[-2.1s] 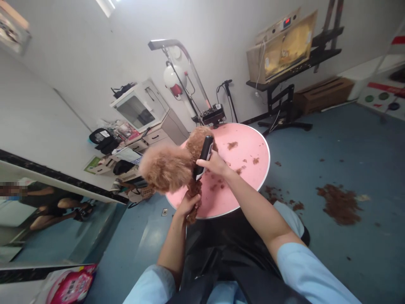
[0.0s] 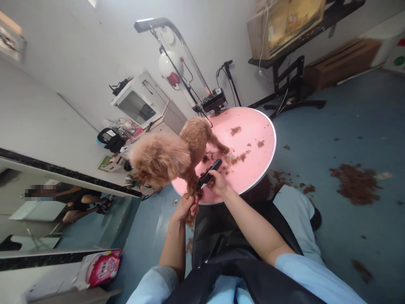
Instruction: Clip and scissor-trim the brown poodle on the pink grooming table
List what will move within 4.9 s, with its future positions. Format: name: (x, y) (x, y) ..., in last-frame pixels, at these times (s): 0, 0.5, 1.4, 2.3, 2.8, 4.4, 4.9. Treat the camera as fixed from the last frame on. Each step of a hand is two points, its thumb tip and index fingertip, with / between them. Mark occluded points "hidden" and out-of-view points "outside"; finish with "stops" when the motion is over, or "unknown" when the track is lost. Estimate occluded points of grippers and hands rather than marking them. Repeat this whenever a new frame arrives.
black and white electric hair clipper: (209, 173) (215, 171) (205, 185) (212, 172) (204, 181) (220, 184) (202, 207)
left hand: (193, 196)/(195, 202) (198, 205)/(197, 211) (206, 209)/(204, 216) (192, 214)/(195, 216) (183, 220)/(188, 224) (204, 210)/(207, 216) unknown
right hand: (208, 170)/(208, 172) (212, 169)/(215, 175) (197, 190)/(203, 187) (202, 176)/(209, 168) (198, 184)/(198, 175) (211, 182)/(211, 180) (195, 213)/(200, 206)

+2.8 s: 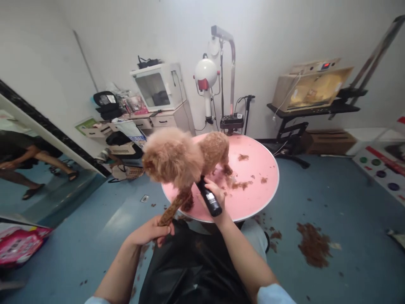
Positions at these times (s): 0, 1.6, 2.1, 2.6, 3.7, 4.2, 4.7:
black and white electric hair clipper: (208, 197) (220, 205) (196, 223) (212, 222) (232, 205) (217, 211) (204, 182)
brown poodle: (187, 158) (188, 162) (196, 154) (206, 143) (201, 140) (191, 142) (188, 140)
left hand: (170, 230)/(170, 235) (193, 226)/(192, 233) unknown
right hand: (200, 197)/(205, 188) (213, 199)/(211, 196) (187, 227)/(193, 221) (207, 214)/(210, 215) (223, 204)/(231, 197) (212, 209)/(219, 200) (206, 186)/(207, 176)

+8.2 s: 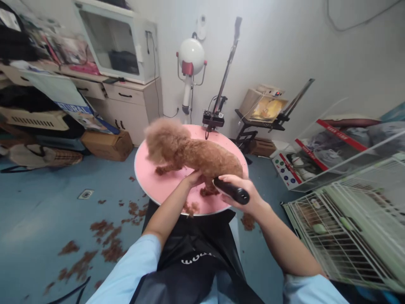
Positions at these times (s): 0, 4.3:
black and white electric hair clipper: (230, 190) (250, 178)
brown poodle: (193, 154) (216, 162)
left hand: (202, 162)/(207, 162) (226, 186)/(217, 184)
right hand: (219, 198)/(219, 181) (247, 177)/(244, 175)

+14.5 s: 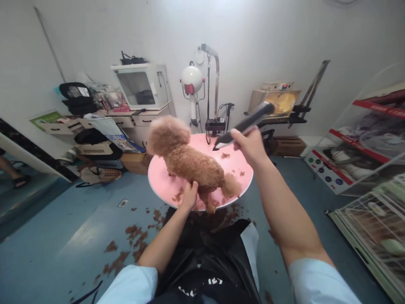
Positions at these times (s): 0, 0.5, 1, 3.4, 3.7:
black and white electric hair clipper: (244, 126) (222, 136) (231, 178) (194, 161) (193, 126)
right hand: (230, 133)/(238, 132) (217, 147)/(223, 139) (217, 180)/(227, 177) (191, 167)/(188, 158) (188, 126)/(194, 129)

